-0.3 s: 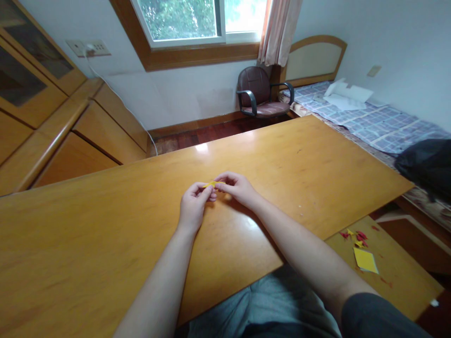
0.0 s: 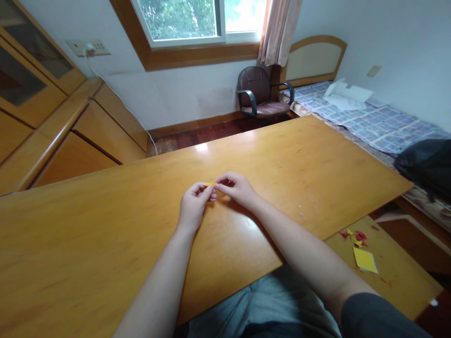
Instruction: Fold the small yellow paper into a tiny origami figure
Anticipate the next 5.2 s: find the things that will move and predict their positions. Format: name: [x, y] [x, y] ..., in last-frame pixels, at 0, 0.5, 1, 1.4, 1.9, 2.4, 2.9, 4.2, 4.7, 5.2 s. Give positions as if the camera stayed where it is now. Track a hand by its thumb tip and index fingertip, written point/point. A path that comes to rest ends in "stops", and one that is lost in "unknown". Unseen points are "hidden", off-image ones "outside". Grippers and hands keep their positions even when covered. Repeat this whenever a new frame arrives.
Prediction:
right hand: [215, 186]/[215, 186] [217, 188]/[215, 190] [216, 188]/[214, 189] [217, 190]/[214, 191] [215, 189]/[215, 189] [216, 189]/[215, 190] [215, 190]/[214, 191] [214, 192]/[216, 195] [214, 194]/[219, 197] [216, 190]/[217, 193]

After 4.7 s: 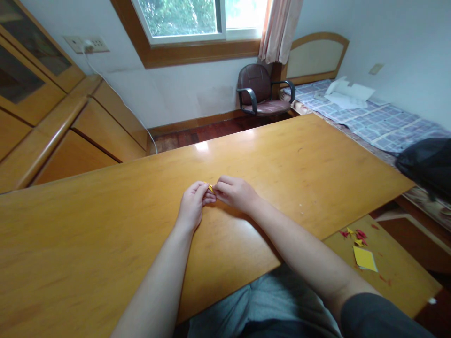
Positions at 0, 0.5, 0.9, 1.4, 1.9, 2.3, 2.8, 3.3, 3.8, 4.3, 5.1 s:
right hand: [213, 192]/[219, 196] [215, 188]/[216, 191] stops

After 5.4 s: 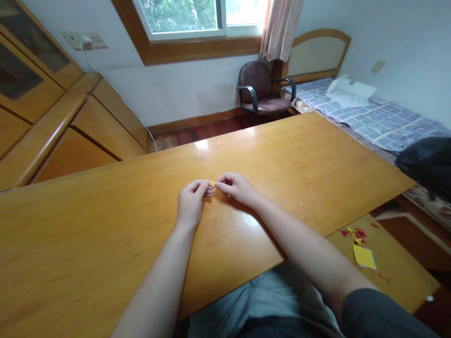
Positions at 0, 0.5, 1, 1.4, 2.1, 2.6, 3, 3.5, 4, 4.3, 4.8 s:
left hand: [209, 181]/[211, 184] [210, 182]/[210, 184] [211, 182]/[212, 184] [211, 182]/[210, 183] [216, 185]/[214, 186] stops

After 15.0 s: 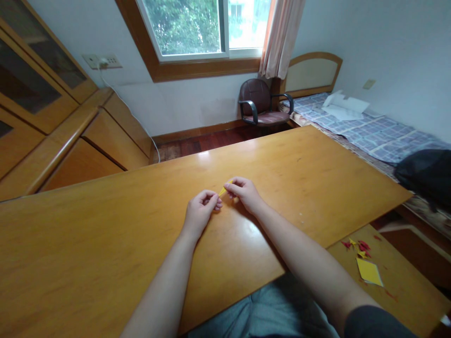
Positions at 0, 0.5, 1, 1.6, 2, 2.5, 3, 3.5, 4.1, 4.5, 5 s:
small yellow folded paper: [223, 192] [221, 192] [220, 189] [219, 189] [229, 178] [221, 186] [221, 186] [219, 189] stops
left hand: [220, 196]/[218, 200] [221, 197]/[220, 199] [219, 196]/[218, 199] [219, 196]/[217, 199] [211, 193]/[209, 196] [216, 194]/[218, 198] [217, 195]/[218, 199] [219, 196]/[218, 199] [219, 194]/[211, 188] [219, 193]/[211, 190] [218, 194]/[210, 192]
right hand: [226, 185]/[228, 190] [222, 190]/[225, 193] [221, 192]/[224, 195] [220, 192]/[223, 195] [231, 179]/[234, 183] [224, 187]/[227, 190] [223, 187]/[227, 191] [220, 193]/[223, 196] [219, 191]/[220, 186] [219, 191]/[220, 185] [219, 193]/[219, 190]

